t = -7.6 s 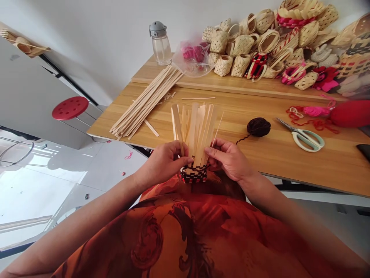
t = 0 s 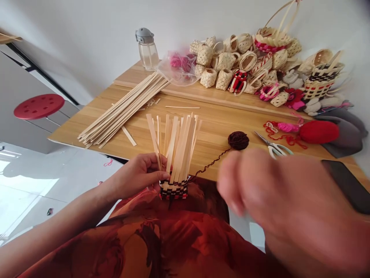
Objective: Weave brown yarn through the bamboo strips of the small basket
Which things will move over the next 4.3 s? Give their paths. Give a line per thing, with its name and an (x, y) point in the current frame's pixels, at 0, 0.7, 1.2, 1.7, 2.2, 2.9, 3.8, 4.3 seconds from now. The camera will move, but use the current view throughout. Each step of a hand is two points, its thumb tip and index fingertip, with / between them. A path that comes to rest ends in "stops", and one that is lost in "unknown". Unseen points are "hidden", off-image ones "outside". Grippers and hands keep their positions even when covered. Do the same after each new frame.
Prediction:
brown yarn: (210, 164) (205, 158) (189, 126) (190, 131) (189, 133) (182, 141) (201, 131) (200, 139)
left hand: (172, 176)/(167, 172) (176, 176)/(166, 176) (177, 174)/(168, 176) (180, 175)/(173, 174) unknown
right hand: (223, 214)/(236, 210) (216, 152)/(218, 154) (194, 110)/(194, 115) (193, 114)/(196, 120) (193, 118)/(195, 125) (191, 142)/(195, 137) (203, 134)/(196, 133) (210, 131)/(206, 133)

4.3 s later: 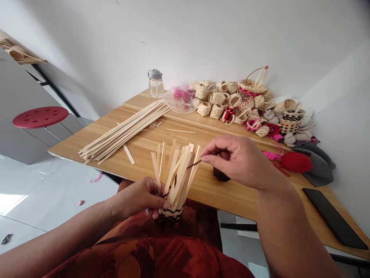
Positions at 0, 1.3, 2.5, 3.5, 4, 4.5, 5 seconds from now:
brown yarn: (195, 164) (192, 171) (193, 167) (188, 160) (185, 151) (183, 151) (179, 152)
right hand: (203, 158)/(201, 160) (205, 161)/(207, 162) (200, 156)/(200, 161) (195, 151)/(197, 156) (188, 146)/(192, 152) (187, 145)/(190, 151) (182, 145)/(185, 151)

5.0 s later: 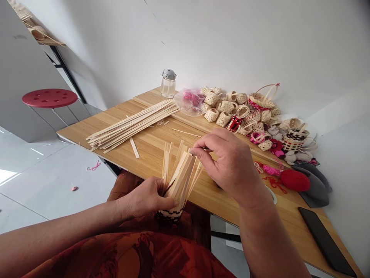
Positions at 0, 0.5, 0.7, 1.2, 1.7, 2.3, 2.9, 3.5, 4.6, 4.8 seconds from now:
small woven bamboo basket: (174, 198) (174, 199) (174, 198) (173, 199) (177, 197) (171, 195) (169, 194) (170, 195) (166, 197) (166, 198)
brown yarn: (191, 154) (194, 153) (193, 152) (191, 176) (198, 200) (206, 190) (187, 201) (193, 188) (202, 181) (202, 181)
left hand: (177, 204)/(174, 207) (177, 206)/(175, 207) (176, 204)/(179, 206) (176, 204)/(175, 203) (179, 189)/(170, 198) (178, 190)/(169, 193) (173, 186)/(167, 187) (172, 187)/(167, 188) (167, 195)/(167, 187) (166, 187)/(165, 173)
right hand: (196, 147)/(197, 153) (199, 149)/(198, 154) (196, 147)/(197, 152) (205, 170)/(207, 178) (205, 209)/(202, 204) (175, 208)/(182, 205) (183, 208)/(184, 212) (184, 208)/(186, 212) (178, 197)/(181, 184) (176, 194)/(180, 184)

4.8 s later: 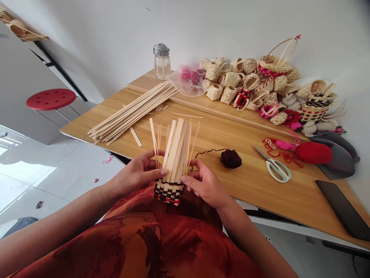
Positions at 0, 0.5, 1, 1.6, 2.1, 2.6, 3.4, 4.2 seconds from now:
small woven bamboo basket: (171, 181) (170, 182) (172, 181) (175, 179) (178, 180) (175, 180) (174, 183) (169, 183)
brown yarn: (201, 154) (201, 154) (201, 154) (201, 154) (190, 177) (188, 180) (183, 177) (179, 174)
left hand: (169, 172)/(168, 158) (154, 166)/(150, 143) (175, 179)/(176, 169) (179, 178)/(176, 170) (181, 181)/(179, 177) (181, 181)/(178, 180) (181, 179)/(172, 180) (178, 179)/(175, 181)
right hand: (181, 177)/(185, 168) (181, 175)/(188, 173) (182, 174)/(188, 168) (187, 178)/(190, 157) (189, 175)/(187, 173) (192, 176)/(190, 175) (188, 183)/(176, 174) (178, 175)/(176, 172)

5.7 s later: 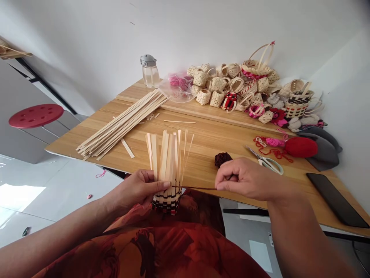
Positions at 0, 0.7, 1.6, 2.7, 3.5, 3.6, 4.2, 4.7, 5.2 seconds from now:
brown yarn: (205, 188) (201, 201) (197, 154) (197, 148) (178, 188) (175, 190) (174, 191) (183, 184) (189, 173)
left hand: (173, 184)/(166, 197) (173, 192)/(172, 192) (176, 197)/(182, 195) (176, 196)/(182, 194) (171, 186)/(165, 188) (169, 186)/(163, 189) (166, 188)/(162, 189) (166, 188)/(169, 185) (166, 190)/(163, 192)
right hand: (218, 185)/(218, 191) (214, 202)/(215, 206) (184, 136)/(190, 138) (209, 129)/(195, 130) (186, 189)/(176, 188) (180, 191)/(170, 191) (180, 194)/(173, 193) (182, 187)/(184, 186) (185, 192)/(186, 193)

